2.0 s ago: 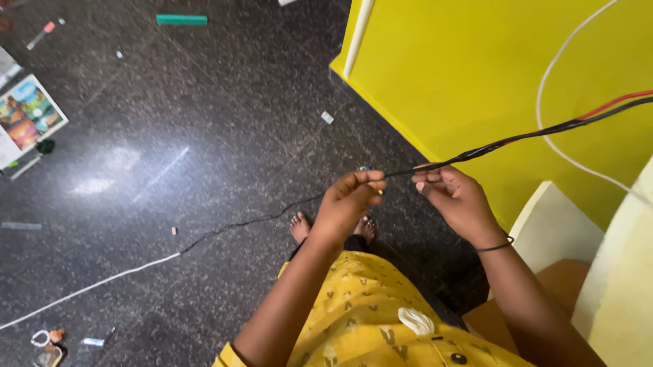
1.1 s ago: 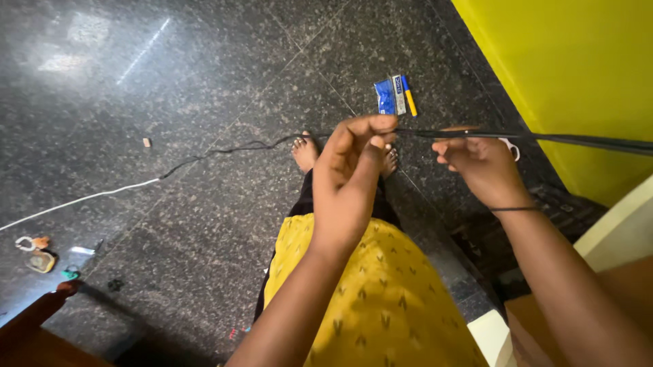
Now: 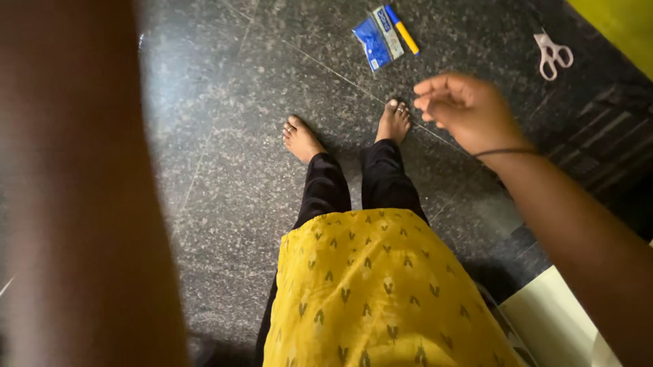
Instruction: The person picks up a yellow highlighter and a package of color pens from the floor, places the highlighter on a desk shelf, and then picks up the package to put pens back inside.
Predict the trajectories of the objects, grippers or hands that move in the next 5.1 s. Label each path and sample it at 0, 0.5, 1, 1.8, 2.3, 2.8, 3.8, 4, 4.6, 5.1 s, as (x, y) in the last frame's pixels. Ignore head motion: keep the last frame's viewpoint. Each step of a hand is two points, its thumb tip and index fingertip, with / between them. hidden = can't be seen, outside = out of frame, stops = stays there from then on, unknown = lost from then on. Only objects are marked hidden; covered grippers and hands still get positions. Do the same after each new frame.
yellow highlighter with blue cap: (402, 30) (402, 30) (402, 30) (402, 30) (402, 30) outside outside outside outside (428, 7)
black, red and white cable: hidden (54, 108) (88, 100) (129, 90) stops
left hand: outside (331, 29)/(288, 5) (315, 51)/(236, 14) outside outside outside outside outside (359, 5)/outside (358, 3)/outside
right hand: (428, 105)/(419, 93) (421, 92)/(415, 79) (405, 90)/(404, 81) (395, 23)/outside outside outside outside outside outside (464, 38)/(457, 30)

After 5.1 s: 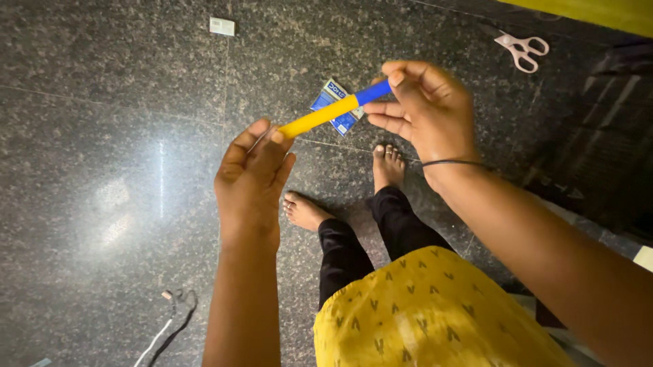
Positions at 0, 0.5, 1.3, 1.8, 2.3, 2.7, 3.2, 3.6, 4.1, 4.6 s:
yellow highlighter with blue cap: (336, 109) (344, 137) (450, 160) (506, 172) outside outside hidden hidden hidden hidden
left hand: (275, 137)/(267, 126) (267, 162)/(262, 148) (349, 186)/(342, 173) (388, 221)/(371, 199) (476, 167)/(442, 139) (547, 167)/(482, 113) unknown
right hand: (398, 77)/(385, 71) (417, 107)/(404, 104) (548, 130)/(533, 126) (606, 117)/(577, 124) outside outside unknown

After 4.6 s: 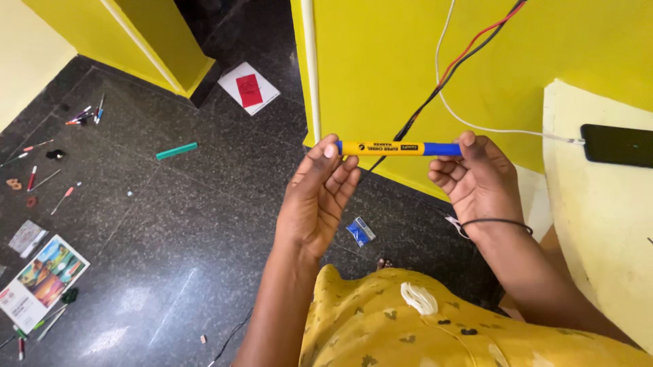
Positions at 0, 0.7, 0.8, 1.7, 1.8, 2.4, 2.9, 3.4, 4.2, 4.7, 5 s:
yellow highlighter with blue cap: (398, 149) (452, 124) (467, 125) (637, 220) outside outside outside outside outside outside outside
left hand: (327, 151)/(336, 140) (368, 112)/(374, 96) (381, 111)/(386, 95) (567, 178)/(569, 165) (594, 188)/(595, 176) outside outside outside outside outside outside
right hand: (471, 140)/(462, 146) (547, 133)/(537, 135) (563, 141)/(551, 140) outside outside outside outside outside outside outside outside

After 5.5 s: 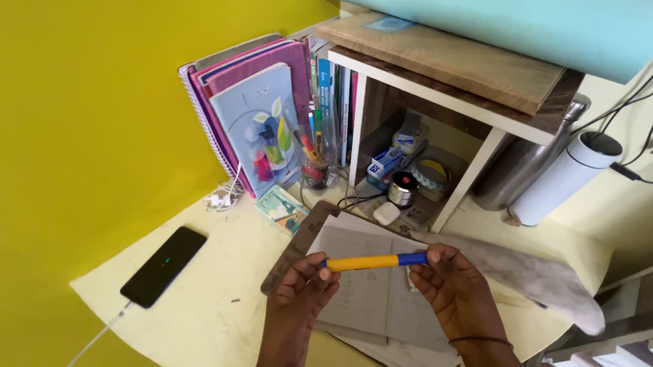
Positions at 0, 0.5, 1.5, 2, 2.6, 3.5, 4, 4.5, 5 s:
yellow highlighter with blue cap: (375, 262) (320, 205) (311, 85) (307, 102) (303, 128) hidden hidden (257, 110) (257, 110)
left hand: (323, 272)/(324, 258) (278, 216)/(278, 205) (316, 176)/(319, 146) (316, 191)/(322, 145) (315, 193)/(322, 152) (308, 190)/(311, 158) (301, 181)/(312, 160) (294, 180)/(299, 157) (222, 175)/(228, 159)
right hand: (440, 256)/(431, 253) (381, 206)/(375, 202) (341, 86)/(351, 73) (319, 98)/(328, 90) (311, 119)/(309, 108) (303, 125)/(300, 120) (308, 126)/(305, 120) (337, 150)/(334, 141) (337, 146)/(333, 135)

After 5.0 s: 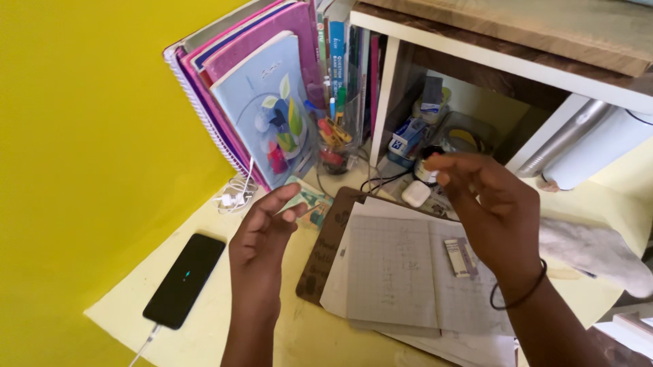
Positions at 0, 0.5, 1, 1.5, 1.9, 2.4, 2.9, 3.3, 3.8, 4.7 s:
left hand: (289, 216)/(292, 191) (244, 267)/(245, 240) outside outside unknown
right hand: (443, 181)/(438, 164) (424, 188)/(419, 169) (365, 232)/(352, 216) outside outside unknown

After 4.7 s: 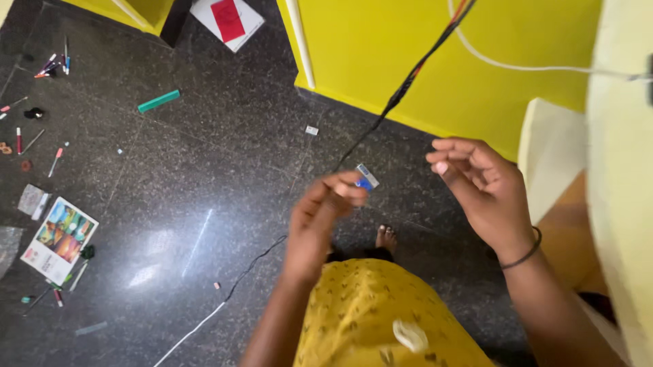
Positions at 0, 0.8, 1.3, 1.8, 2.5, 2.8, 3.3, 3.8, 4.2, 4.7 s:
blue DOMS color pen package: (364, 180) (364, 180) (364, 180) (323, 154) (327, 147) (327, 151) (330, 145) (339, 146) (345, 150) (348, 158)
left hand: (340, 194)/(355, 182) (333, 164)/(326, 155) (322, 167)/(306, 163) (325, 165)/(312, 163) (336, 163)/(337, 166) (326, 161)/(325, 163) (329, 157)/(329, 155) (328, 152)/(330, 159) (332, 158)/(333, 165) (333, 168)/(333, 171)
right hand: (442, 168)/(440, 149) (359, 168)/(362, 157) (354, 168)/(369, 150) (344, 165)/(358, 150) (344, 161)/(346, 158) (344, 164)/(344, 162) (350, 152)/(351, 153) (351, 150)/(349, 156) (361, 154)/(358, 161) (369, 161)/(367, 162)

